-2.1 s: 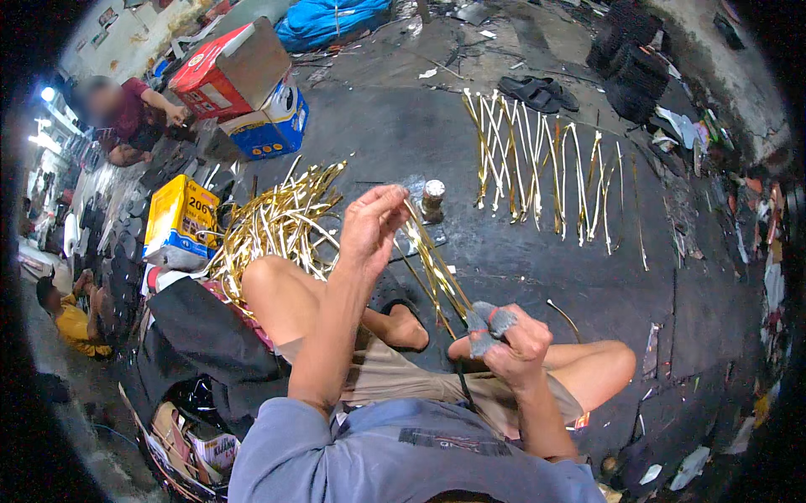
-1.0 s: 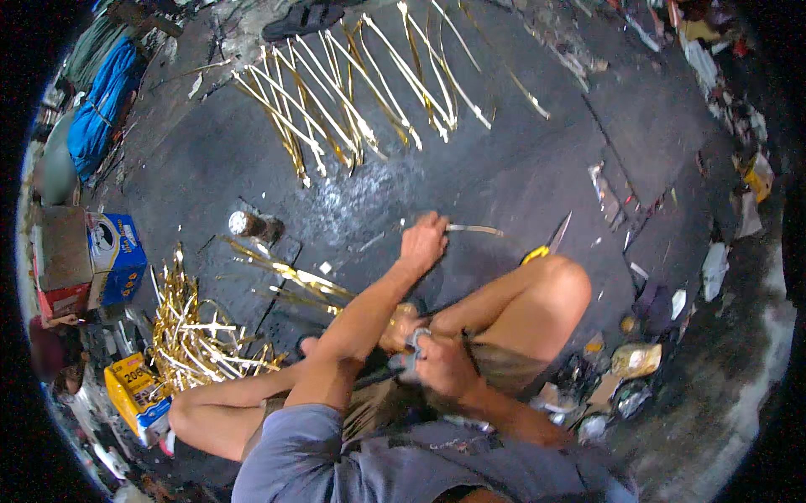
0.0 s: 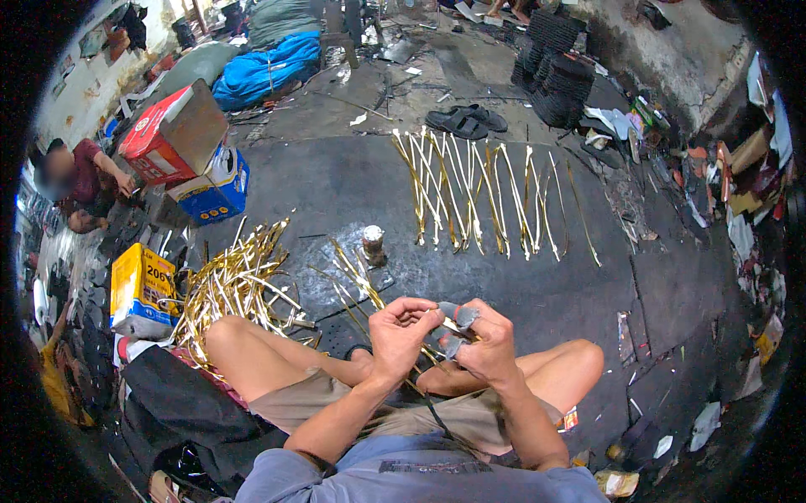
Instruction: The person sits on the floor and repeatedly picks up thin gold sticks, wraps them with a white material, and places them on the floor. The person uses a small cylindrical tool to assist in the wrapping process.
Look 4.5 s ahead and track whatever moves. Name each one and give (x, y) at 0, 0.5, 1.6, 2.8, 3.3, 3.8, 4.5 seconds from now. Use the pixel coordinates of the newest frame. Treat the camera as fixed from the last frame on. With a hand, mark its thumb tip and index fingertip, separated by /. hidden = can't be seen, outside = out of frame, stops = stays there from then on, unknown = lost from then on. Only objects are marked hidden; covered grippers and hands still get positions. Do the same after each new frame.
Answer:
thin gold strip: (456, 328) (433, 329) (384, 310) (403, 318) hidden hidden hidden
thin gold strip: hidden hidden hidden (474, 151) (548, 311) (498, 296) (471, 315)
left hand: (437, 313)/(434, 305) (422, 310)/(419, 303) (305, 225)/(303, 230) (430, 145)/(430, 143) (503, 307)/(502, 307) (427, 249)/(422, 243) (448, 296)/(444, 282)
right hand: (443, 335)/(448, 311) (432, 334)/(436, 318) (463, 400)/(465, 395) (455, 368)/(458, 361) (522, 287)/(523, 262) (523, 298)/(523, 284) (450, 320)/(460, 297)

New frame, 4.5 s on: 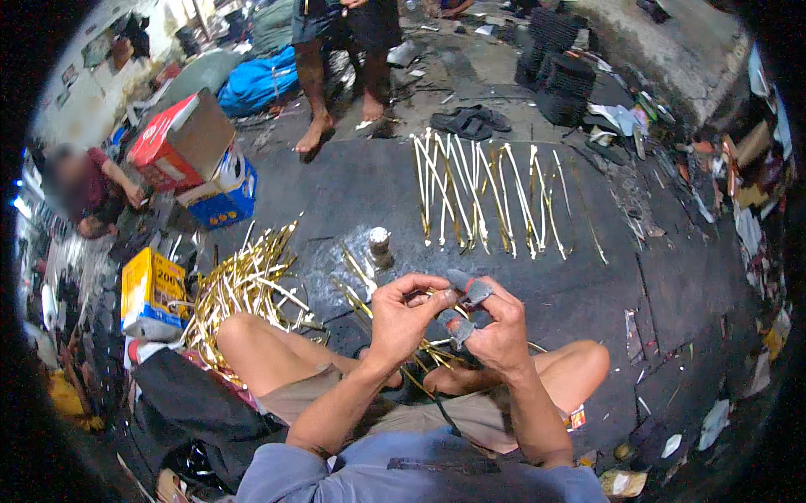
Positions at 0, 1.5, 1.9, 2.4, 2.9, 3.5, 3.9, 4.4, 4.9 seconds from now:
thin gold strip: (461, 311) (386, 317) (364, 284) (393, 287) stops
thin gold strip: hidden (481, 336) (481, 336) (472, 335) (454, 316) (452, 316) (425, 315) (383, 314) (398, 291)
left hand: (449, 295)/(445, 281) (322, 237)/(325, 243) (282, 212)/(286, 222) (422, 349)/(423, 342) (436, 302)/(435, 291) (431, 305)/(432, 298) (405, 283)/(407, 282) (310, 226)/(309, 233) (362, 258)/(346, 250)
right hand: (452, 318)/(461, 296) (461, 391)/(468, 385) (495, 375)/(494, 370) (485, 346)/(486, 335) (447, 323)/(451, 292) (445, 325)/(450, 311) (439, 352)/(451, 348) (463, 397)/(468, 389) (464, 378)/(468, 370)

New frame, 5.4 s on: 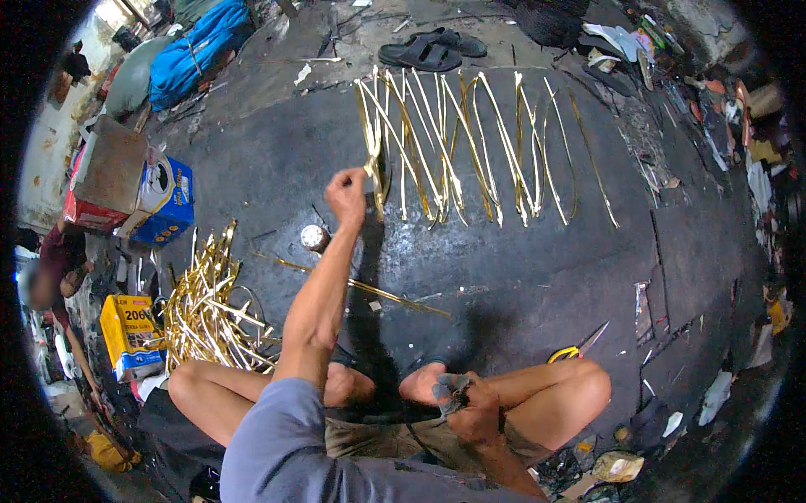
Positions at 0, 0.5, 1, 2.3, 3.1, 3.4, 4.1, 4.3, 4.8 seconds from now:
thin gold strip: (373, 157) (431, 415) (203, 453) outside outside outside (252, 458) (283, 423) (293, 407)
thin gold strip: hidden hidden hidden (410, 293) (410, 293) (410, 293) (410, 293) (410, 293) (427, 279)
thin gold strip: hidden (449, 251) (509, 256) (511, 298) stops
left hand: (362, 178)/(358, 176) (483, 336)/(484, 329) (135, 385)/(126, 370) (357, 410)/(355, 397) (344, 397)/(345, 386) (323, 391)/(324, 385) (235, 260)/(233, 266) (249, 266)/(246, 271) (383, 276)/(381, 271)
right hand: (443, 398)/(447, 384) (519, 300)/(547, 280) (618, 297)/(624, 288) (375, 433)/(376, 417) (360, 425)/(364, 412) (351, 432)/(354, 423) (421, 436)/(427, 429) (433, 434)/(430, 419) (429, 391)/(431, 378)

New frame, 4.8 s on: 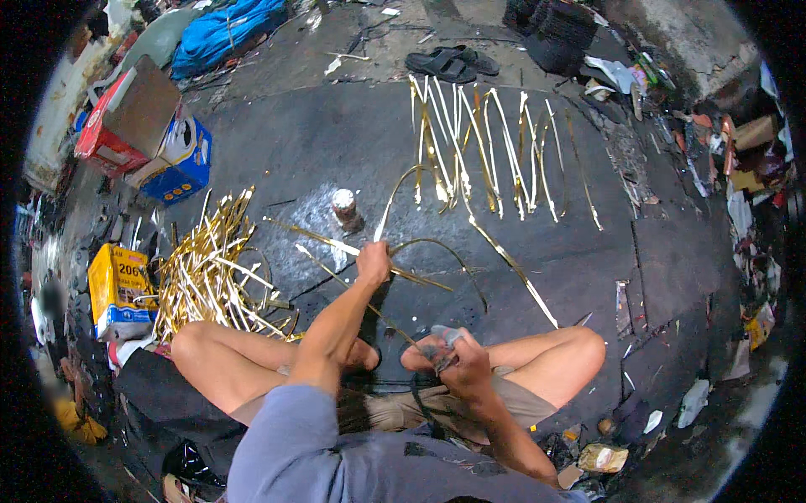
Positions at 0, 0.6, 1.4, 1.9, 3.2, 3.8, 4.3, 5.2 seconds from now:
thin gold strip: (441, 246) (453, 359) (385, 352) (362, 339) (386, 329) stops
thin gold strip: (395, 187) (395, 187) (395, 187) (395, 187) (372, 197) (454, 290) (502, 286) (541, 365)
left hand: (389, 256)/(387, 251) (417, 360)/(420, 345) (369, 320)/(366, 306) (353, 303)/(353, 298) (348, 254)/(344, 254) (462, 367)/(464, 362) (446, 262)/(472, 222) (524, 372)/(532, 347)
right hand: (439, 349)/(441, 336) (479, 317)/(480, 292) (393, 344)/(388, 322) (393, 351)/(397, 335) (453, 380)/(458, 369) (461, 392)/(468, 345) (583, 251)/(598, 219) (571, 362)/(593, 338)

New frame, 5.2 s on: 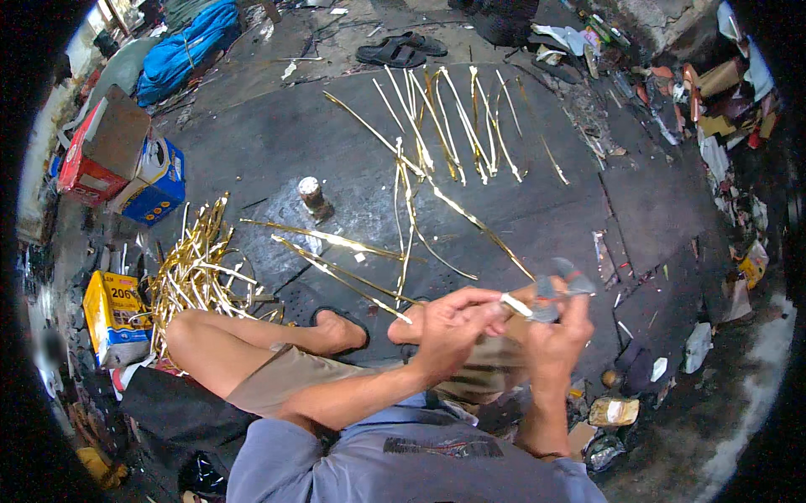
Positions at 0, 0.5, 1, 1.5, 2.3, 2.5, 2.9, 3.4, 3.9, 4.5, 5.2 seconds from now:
thin gold strip: (516, 306) (439, 331) (379, 308) (338, 295) (340, 290) (334, 264) stops
thin gold strip: (486, 230) (486, 230) (486, 230) (486, 230) (486, 230) (486, 230) (495, 242) (469, 263) (411, 281) (401, 282) (351, 284)
left hand: (498, 312)/(503, 288) (392, 296)/(392, 288) (372, 295)/(378, 287) (329, 269)/(335, 267) (263, 221)/(262, 226) (312, 219)/(292, 218) (444, 199)/(447, 194) (458, 255)/(460, 252) (392, 261)/(388, 253) (380, 273)/(382, 269) (254, 204)/(254, 209)
right hand: (546, 297)/(562, 268) (405, 326)/(413, 304) (386, 318)/(391, 307) (369, 315)/(374, 304) (452, 367)/(454, 361) (458, 359)/(462, 349) (469, 339)/(471, 318) (468, 274)/(476, 246) (402, 291)/(406, 269) (396, 305)/(402, 285) (444, 349)/(446, 339)

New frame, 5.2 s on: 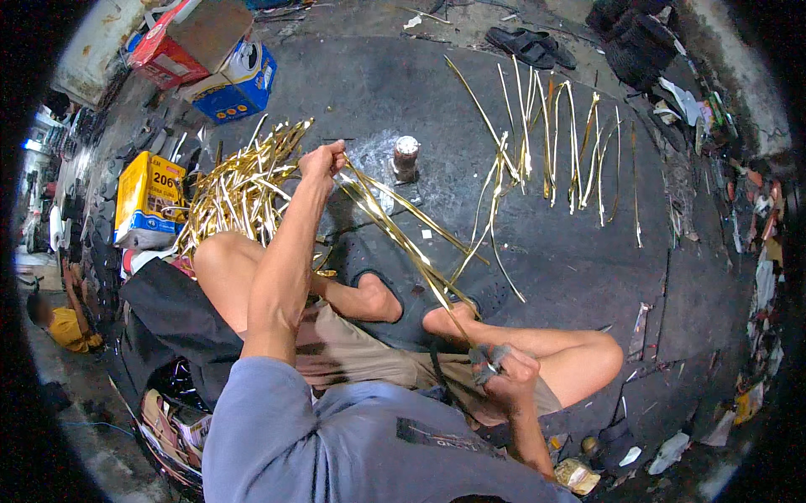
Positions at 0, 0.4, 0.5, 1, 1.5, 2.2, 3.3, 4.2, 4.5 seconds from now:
thin gold strip: (409, 207) (409, 207) (409, 207) (409, 235) (220, 62) (192, 368) hidden hidden hidden
thin gold strip: (417, 213) (417, 213) (417, 213) (414, 239) (210, 67) (190, 370) hidden hidden hidden
thin gold strip: (401, 241) (401, 241) (401, 241) (418, 248) (145, 110) (154, 397) hidden hidden hidden
thin gold strip: (408, 241) (408, 241) (408, 241) (421, 242) (181, 84) (158, 393) hidden hidden hidden
thin gold strip: (405, 245) (405, 245) (405, 245) (418, 245) (182, 83) (172, 384) hidden hidden hidden
thin gold strip: (413, 260) (405, 254) (418, 258) (422, 255) (245, 51) (221, 348) hidden hidden hidden
thin gold strip: (482, 235) (482, 235) (482, 235) (482, 235) (482, 235) (482, 235) (482, 235) (481, 217) (481, 227)
left hand: (342, 140)/(340, 145) (343, 162)/(325, 161) (371, 197)/(361, 170) (403, 239)/(408, 230) (218, 135)/(214, 123) (192, 328)/(197, 330) (367, 238)/(361, 219) (491, 216)/(491, 210) (472, 289)/(477, 272)
right hand: (477, 364)/(484, 356) (485, 372)/(491, 366) (486, 366)/(491, 357) (493, 354)/(498, 343) (493, 335)/(496, 328) (436, 314)/(440, 311) (519, 276)/(523, 259) (548, 288)/(557, 272) (504, 233)/(486, 235)

